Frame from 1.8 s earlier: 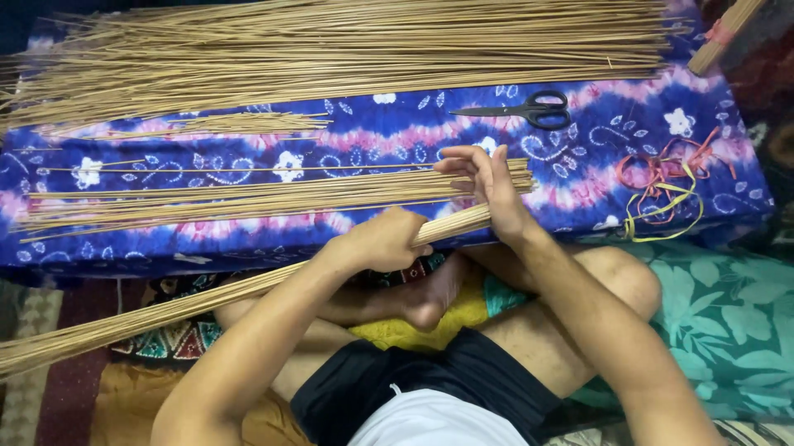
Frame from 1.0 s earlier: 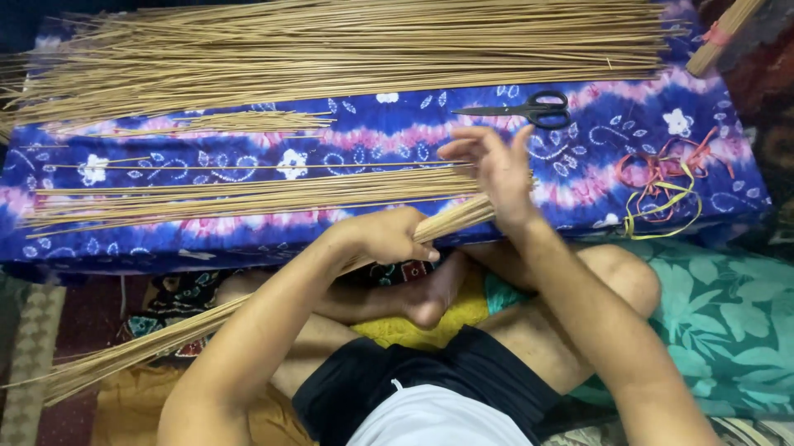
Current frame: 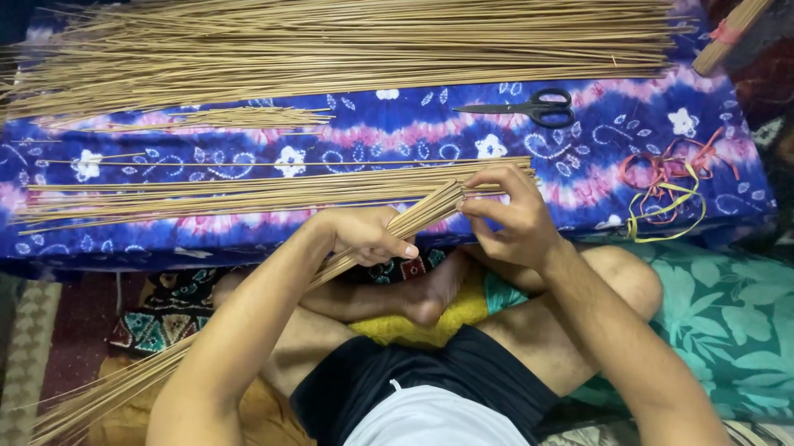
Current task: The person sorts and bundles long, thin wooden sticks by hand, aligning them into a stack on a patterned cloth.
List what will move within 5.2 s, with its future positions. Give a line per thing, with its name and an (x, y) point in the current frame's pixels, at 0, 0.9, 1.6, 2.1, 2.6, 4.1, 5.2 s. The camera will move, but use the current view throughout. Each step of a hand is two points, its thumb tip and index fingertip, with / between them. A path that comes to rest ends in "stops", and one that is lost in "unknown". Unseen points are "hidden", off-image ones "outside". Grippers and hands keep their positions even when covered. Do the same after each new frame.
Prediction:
bundle of thin wooden sticks: (254, 307) (234, 311) (240, 273) (238, 256) (237, 269) (237, 269) (236, 290)
left hand: (413, 254)/(387, 249) (407, 262)/(386, 262) (410, 267)/(403, 257) (398, 214)/(404, 208) (418, 225)/(408, 236) (413, 185)/(421, 149) (433, 220)/(423, 225)
right hand: (467, 206)/(461, 211) (481, 198)/(475, 178) (453, 185)/(436, 168) (451, 224)/(455, 207) (459, 198)/(458, 193) (472, 216)/(481, 206) (457, 212)/(463, 205)

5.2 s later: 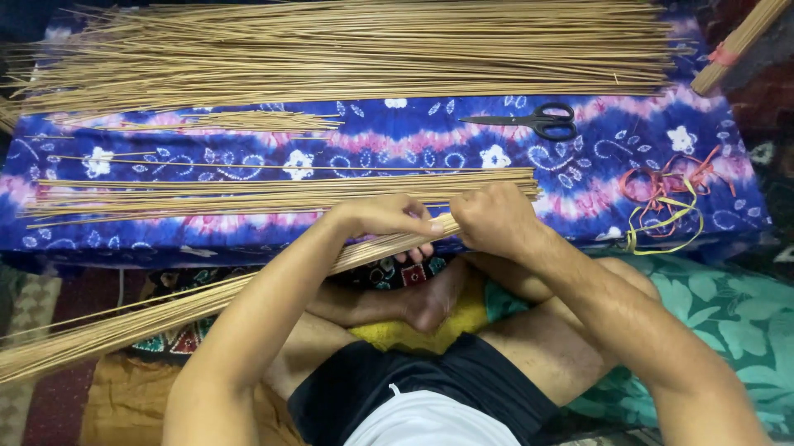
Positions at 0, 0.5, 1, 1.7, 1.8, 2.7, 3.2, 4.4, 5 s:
bundle of thin wooden sticks: (242, 290) (242, 270) (242, 266) (248, 283) (249, 278) (230, 312) (228, 315) (242, 272) (272, 303)
single thin wooden stick: hidden hidden hidden hidden hidden hidden (284, 171) (242, 246) (426, 215)
left hand: (439, 226)/(428, 232) (410, 254)/(409, 245) (425, 242)/(407, 226) (422, 247)/(416, 245) (409, 243)/(404, 242) (384, 251)/(380, 247) (385, 248)/(380, 245) (407, 233)/(399, 228) (406, 230)/(392, 230)
right hand: (461, 220)/(467, 213) (456, 249)/(465, 234) (456, 217)/(459, 206) (491, 155)/(437, 168) (514, 145)/(449, 153) (490, 179)/(488, 173) (487, 178)/(489, 171) (459, 225)/(455, 226) (480, 187)/(487, 168)

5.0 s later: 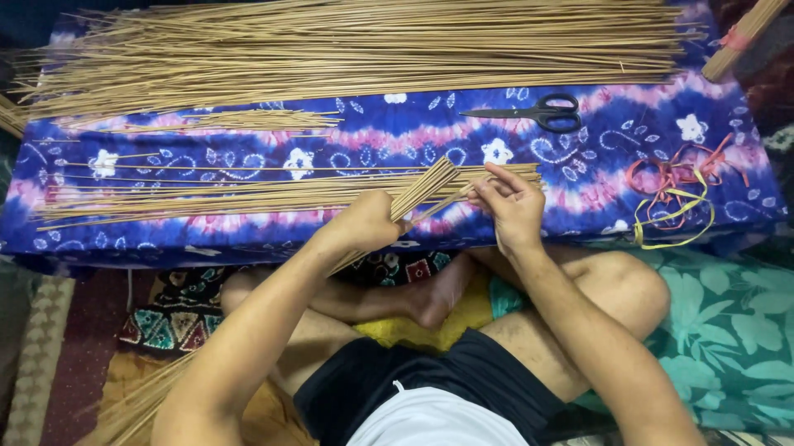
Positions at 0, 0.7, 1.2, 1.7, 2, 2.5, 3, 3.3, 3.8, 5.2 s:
bundle of thin wooden sticks: (273, 304) (262, 300) (281, 300) (292, 291) (292, 292) (265, 313) (253, 282) (256, 271) (244, 254) (248, 259)
left hand: (406, 229)/(393, 230) (441, 220)/(407, 207) (443, 232)/(407, 225) (428, 228)/(408, 219) (425, 223)/(409, 215) (432, 244)/(419, 232) (427, 251)/(423, 238) (421, 251)/(420, 238) (412, 233)/(416, 222) (434, 232)/(425, 227)
right hand: (482, 185)/(489, 165) (469, 181)/(479, 163) (468, 185)/(478, 170) (467, 187)/(481, 173) (465, 189)/(481, 174) (582, 132)/(521, 127) (518, 152)/(449, 152) (499, 158)/(441, 159) (455, 257)/(470, 242) (471, 191)/(473, 189)

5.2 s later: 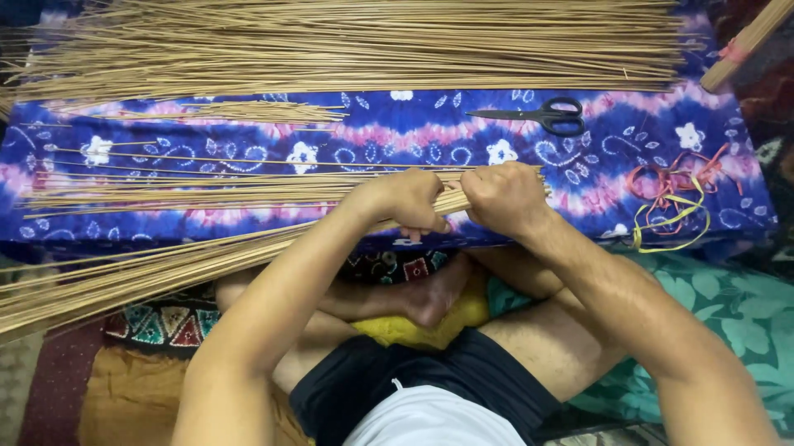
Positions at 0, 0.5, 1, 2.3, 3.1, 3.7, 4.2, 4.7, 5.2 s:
bundle of thin wooden sticks: (248, 251) (245, 224) (244, 259) (242, 226) (254, 262) (230, 279) (235, 280) (236, 269) (250, 260)
single thin wooden stick: (288, 162) (288, 162) (288, 162) (288, 162) (288, 162) (288, 162) (289, 172) (291, 164) (259, 247)
left hand: (436, 230)/(427, 224) (422, 199)/(428, 202) (440, 231)/(423, 234) (413, 203)/(422, 208) (427, 236)/(420, 233) (384, 235)/(382, 234) (388, 234)/(388, 233) (385, 221)/(387, 220) (406, 233)/(404, 227)
right hand: (472, 190)/(475, 189) (468, 227)/(479, 213) (465, 194)/(467, 193) (465, 226)/(475, 218) (527, 142)/(460, 143) (497, 163)/(497, 155) (499, 183)/(500, 176) (507, 174)/(506, 167) (476, 221)/(484, 225)

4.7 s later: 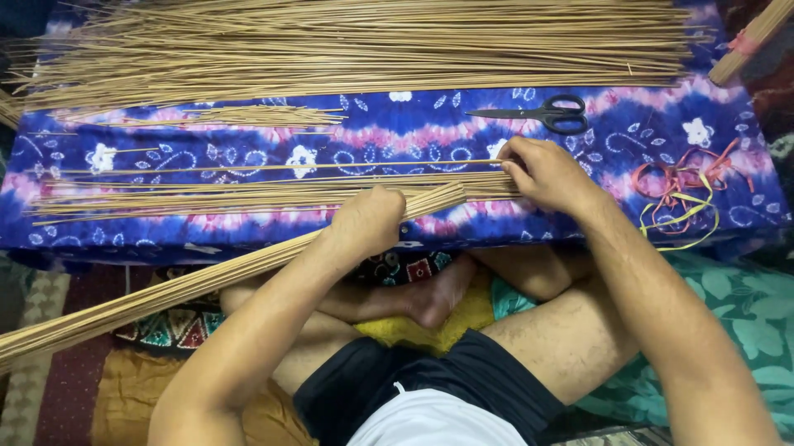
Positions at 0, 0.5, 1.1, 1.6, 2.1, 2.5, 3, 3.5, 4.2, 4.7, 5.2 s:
bundle of thin wooden sticks: (236, 271) (250, 263) (269, 299) (276, 300) (302, 294) (302, 297) (301, 297) (258, 275) (249, 239) (249, 254) (250, 225)
single thin wooden stick: (288, 166) (256, 250) (439, 207) (382, 259) (387, 251) (381, 257) hidden hidden hidden hidden hidden
left hand: (385, 222)/(388, 220) (406, 233)/(404, 228) (417, 227)/(408, 229) (425, 237)/(417, 238) (456, 219)/(424, 220) (458, 235)/(422, 226) (448, 222)/(428, 224) (449, 248)/(436, 237) (421, 228)/(422, 220) (437, 233)/(425, 232) (422, 206)/(428, 209)
right hand: (508, 172)/(508, 165) (477, 220)/(485, 225) (490, 175)/(489, 163) (483, 178)/(499, 145) (469, 189)/(487, 158) (461, 192)/(482, 158) (460, 191)/(483, 155) (524, 142)/(462, 144) (458, 253)/(480, 247) (469, 193)/(470, 195) (465, 227)/(475, 216)

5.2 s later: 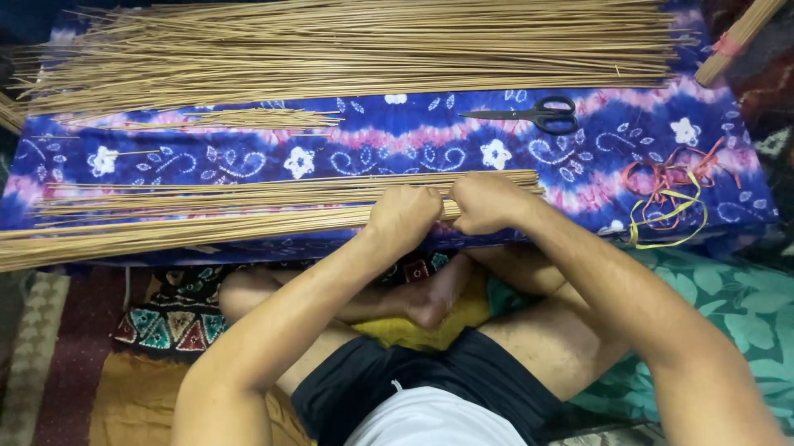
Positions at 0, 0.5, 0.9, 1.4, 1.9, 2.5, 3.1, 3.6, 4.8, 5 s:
bundle of thin wooden sticks: (248, 225) (247, 260) (246, 233) (247, 247) (245, 234) (246, 235) (240, 261) (242, 264) (235, 277) (241, 260)
left hand: (419, 206)/(425, 209) (423, 231)/(416, 232) (413, 219)/(417, 218) (420, 225)/(418, 220) (425, 216)/(418, 206) (412, 219)/(416, 221) (416, 226)/(410, 221) (405, 228)/(403, 224) (389, 226)/(387, 219) (389, 208)/(390, 200)
right hand: (462, 225)/(471, 215) (454, 205)/(449, 192) (459, 223)/(464, 215) (459, 210)/(458, 194) (464, 206)/(467, 196) (459, 239)/(466, 230) (443, 227)/(443, 192) (560, 123)/(489, 117) (514, 185)/(517, 183) (519, 179)/(514, 177)

